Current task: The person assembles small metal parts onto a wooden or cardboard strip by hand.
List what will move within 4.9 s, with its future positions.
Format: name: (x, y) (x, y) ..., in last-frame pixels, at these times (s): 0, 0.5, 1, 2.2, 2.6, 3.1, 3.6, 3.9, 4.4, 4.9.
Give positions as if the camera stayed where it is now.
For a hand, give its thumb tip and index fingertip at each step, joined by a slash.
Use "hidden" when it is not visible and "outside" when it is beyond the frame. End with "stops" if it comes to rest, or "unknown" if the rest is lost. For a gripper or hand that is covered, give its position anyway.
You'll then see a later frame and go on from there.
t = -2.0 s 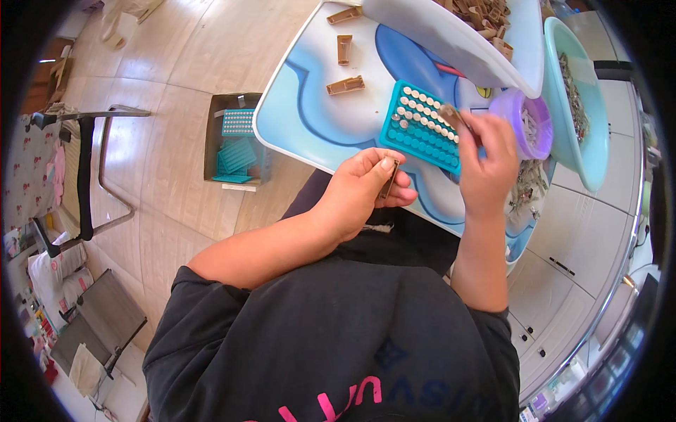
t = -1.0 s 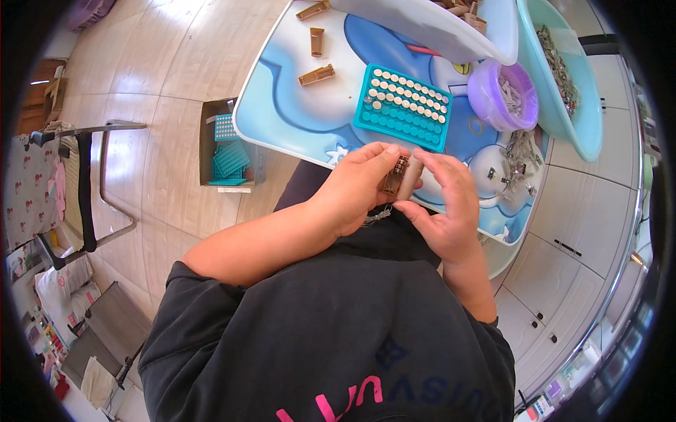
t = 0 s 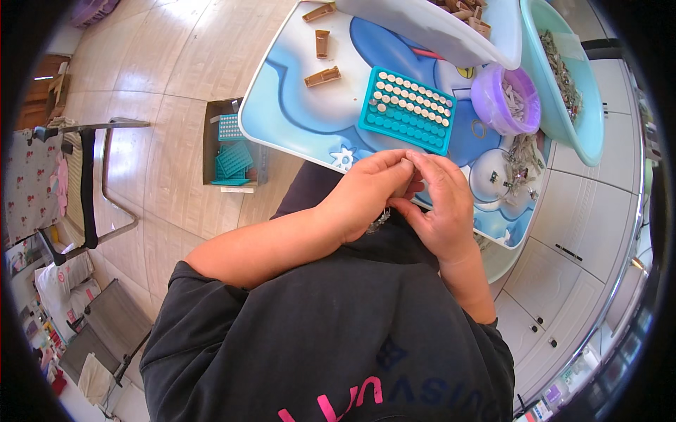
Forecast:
brown plastic casing half: (407, 184) (415, 188) (425, 184) (415, 193) (420, 191) (422, 182) (419, 182) (423, 183) (422, 185) (416, 191)
brown plastic casing cover: (413, 183) (418, 185) (426, 180) (417, 192) (421, 190) (424, 181) (420, 181) (424, 182) (423, 185) (418, 190)
bundled LED wire string: (379, 219) hidden hidden (383, 230) (397, 234) (402, 233) (401, 229) (400, 230) (396, 226) (382, 229)
small clear plastic tab: hidden hidden hidden hidden (517, 122) (454, 170) (445, 170) (446, 172) (443, 176) (435, 187)
left hand: (408, 163)/(423, 162) (420, 197)/(417, 155) (421, 188)/(419, 181) (428, 175)/(433, 177) (424, 170)/(437, 175) (423, 158)/(438, 169) (420, 158)/(435, 168) (424, 160)/(438, 170) (427, 164)/(437, 170) (426, 171)/(433, 178)
right hand: (399, 201)/(417, 155) (427, 192)/(428, 170) (444, 180)/(439, 167) (520, 96)/(519, 93) (530, 120)/(526, 117) (469, 174)/(472, 169) (455, 181)/(456, 171) (448, 183)/(454, 176) (441, 187)/(450, 180) (434, 196)/(445, 190)

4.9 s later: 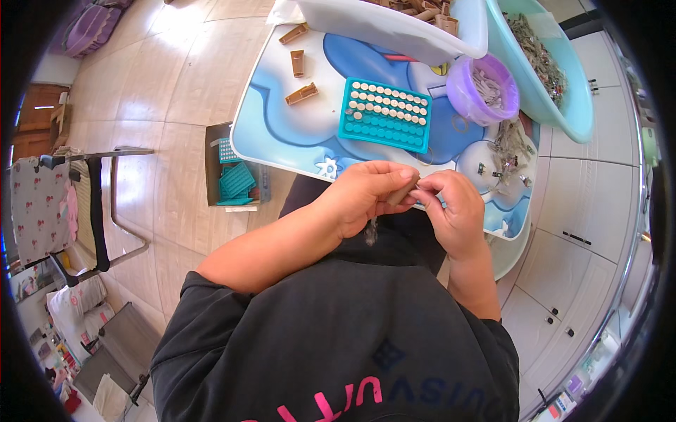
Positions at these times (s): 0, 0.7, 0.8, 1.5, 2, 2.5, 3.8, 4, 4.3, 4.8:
brown plastic casing half: (401, 191) (404, 187) (403, 185) (402, 185) (404, 176) (407, 181) hidden hidden hidden hidden
brown plastic casing cover: (402, 190) (405, 186) (404, 184) (403, 184) (405, 176) (408, 181) hidden hidden hidden hidden
bundled LED wire string: (372, 231) (384, 235) (385, 231) (387, 236) (399, 217) (395, 210) hidden hidden hidden hidden
brown plastic casing half: (302, 94) (302, 94) (302, 94) (302, 94) (302, 94) (302, 94) (304, 98) (304, 99) (338, 133) hidden
left hand: (407, 171)/(418, 177) (405, 167)/(418, 172) (403, 166)/(416, 171) (402, 167)/(414, 172) (396, 154)/(403, 159) (399, 159)/(403, 160) (313, 98)/(309, 85) (308, 82)/(305, 78) (340, 107)/(346, 101) (352, 179)/(356, 175)
right hand: (419, 194)/(427, 186) (424, 185)/(428, 180) (423, 184)/(429, 180) (422, 177)/(426, 175) (406, 204)/(417, 207) (401, 192)/(423, 198) (528, 243)/(529, 245) (515, 212)/(519, 207) (486, 199)/(492, 193) (509, 180)/(511, 171)

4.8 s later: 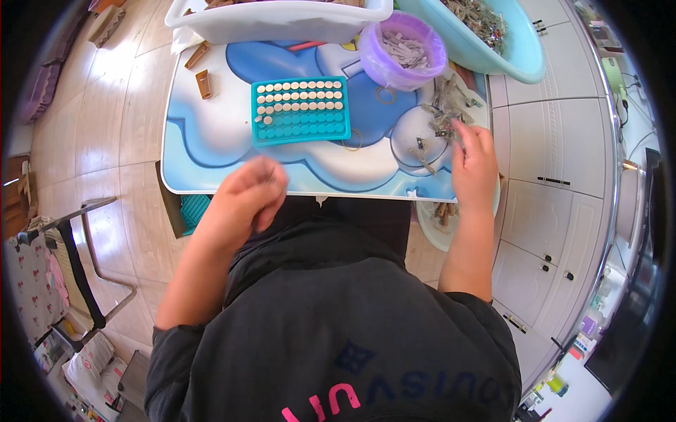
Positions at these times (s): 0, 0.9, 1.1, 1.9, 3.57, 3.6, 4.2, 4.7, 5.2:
brown plastic casing half: hidden hidden hidden hidden (300, 168) (300, 168) (309, 180) (302, 184) (309, 182)
bundled LED wire string: hidden hidden hidden hidden (325, 234) (325, 234) (315, 227) (304, 247) (307, 227)
left hand: (273, 188)/(278, 183) (258, 178)/(266, 177) (248, 188)/(259, 186) (256, 183)/(268, 184) (311, 166)/(317, 164) (311, 164)/(317, 163) (324, 181)/(329, 176) (292, 156)/(319, 149) (295, 161)/(323, 150)
right hand: (456, 139)/(455, 129) (453, 139)/(452, 127) (427, 129)/(424, 116) (408, 120)/(401, 110) (323, 205)/(328, 200) (322, 207)/(328, 202) (336, 178)/(343, 172) (317, 180)/(324, 175) (319, 168)/(323, 166)

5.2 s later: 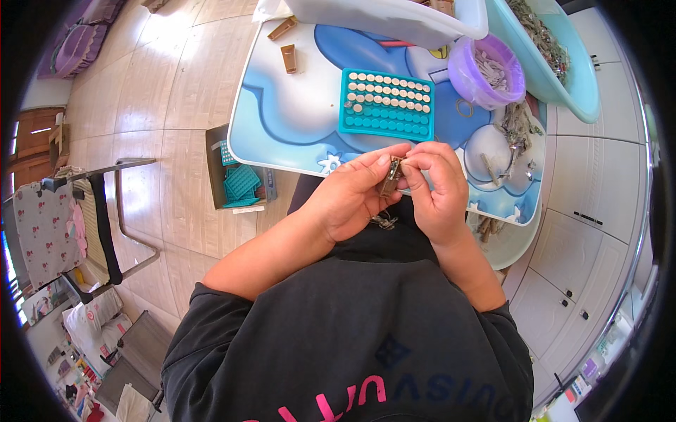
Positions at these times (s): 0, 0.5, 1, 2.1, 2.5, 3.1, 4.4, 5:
brown plastic casing half: (392, 176) (390, 180) (377, 160) (360, 145) (379, 160) (375, 155) (348, 154) (343, 138)
bundled LED wire string: (382, 219) (387, 230) (378, 203) (388, 191) (366, 224) (385, 206) (358, 192) (343, 178)
left hand: (383, 153)/(407, 148) (387, 159)/(405, 154) (371, 143)/(381, 137) (342, 125)/(359, 113) (366, 140)/(382, 130) (367, 140)/(379, 130) (340, 142)/(353, 128) (331, 128)/(343, 118)
right hand: (407, 165)/(412, 164) (405, 168)/(410, 163) (376, 205)/(397, 189) (410, 194)/(408, 180) (383, 216)/(383, 216) (387, 188)/(403, 185) (378, 144)/(376, 124) (358, 132)/(362, 122)

